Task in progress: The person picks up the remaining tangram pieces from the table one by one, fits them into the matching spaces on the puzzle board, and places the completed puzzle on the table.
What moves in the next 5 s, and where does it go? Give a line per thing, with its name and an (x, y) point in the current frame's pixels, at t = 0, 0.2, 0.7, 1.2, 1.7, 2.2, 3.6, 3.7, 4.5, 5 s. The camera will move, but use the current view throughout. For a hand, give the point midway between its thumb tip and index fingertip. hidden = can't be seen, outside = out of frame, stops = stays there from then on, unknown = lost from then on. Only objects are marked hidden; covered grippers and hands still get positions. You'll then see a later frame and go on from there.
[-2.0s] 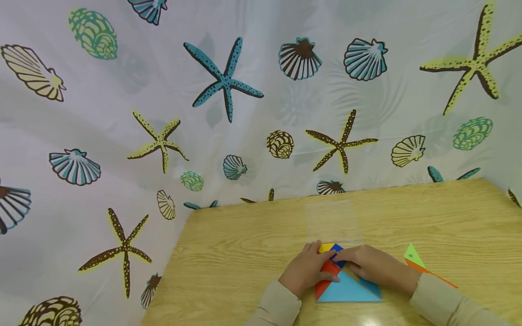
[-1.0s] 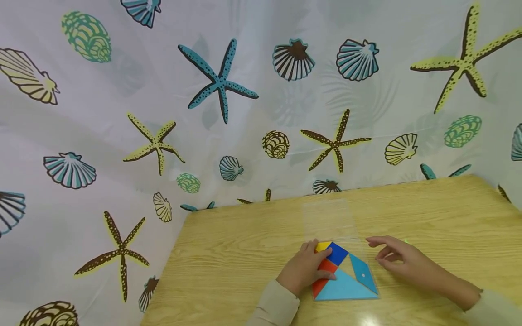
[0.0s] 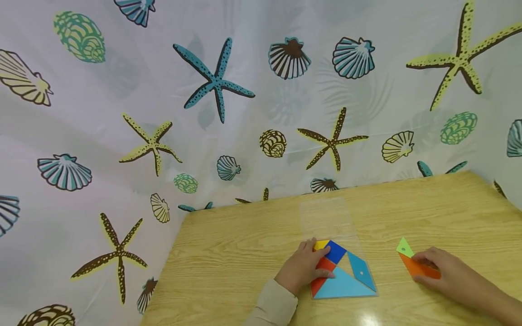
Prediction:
small light green triangle tangram piece: (405, 248) (405, 248) (405, 248) (405, 248) (403, 244) (392, 242) (352, 263) (350, 265) (346, 267) (347, 269)
right hand: (403, 262) (406, 263) (409, 266) (405, 258) (395, 242) (388, 241) (355, 257) (352, 259) (345, 261) (346, 263)

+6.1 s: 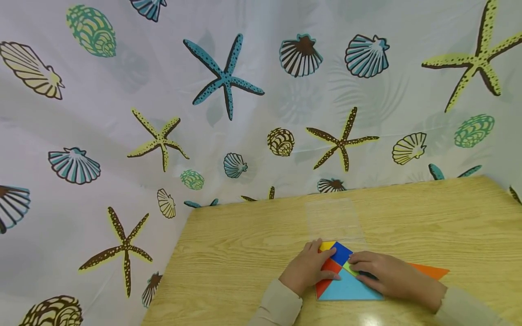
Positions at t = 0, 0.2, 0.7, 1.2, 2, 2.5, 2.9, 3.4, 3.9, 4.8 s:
orange triangle tangram piece: (431, 272) (431, 272) (431, 272) (431, 272) (431, 272) (427, 274) (426, 276) (408, 286) (406, 266) (403, 252)
right hand: (350, 268) (350, 268) (348, 268) (350, 267) (388, 256) (410, 265) (413, 270) (401, 278) (399, 261) (391, 239)

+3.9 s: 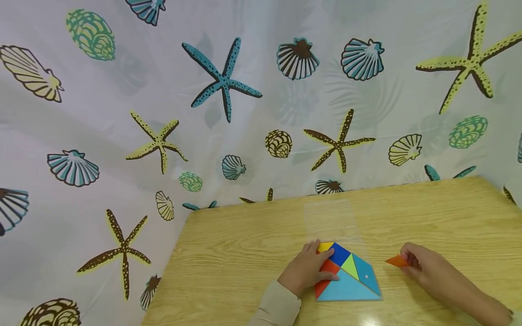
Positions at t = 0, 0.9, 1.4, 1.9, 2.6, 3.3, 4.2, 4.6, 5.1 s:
orange triangle tangram piece: (400, 262) (396, 248) (386, 248) (367, 245) (358, 246) (364, 249) (353, 246) (351, 247) (342, 244)
right hand: (396, 261) (388, 239) (380, 238) (368, 238) (362, 242) (365, 241) (353, 238) stops

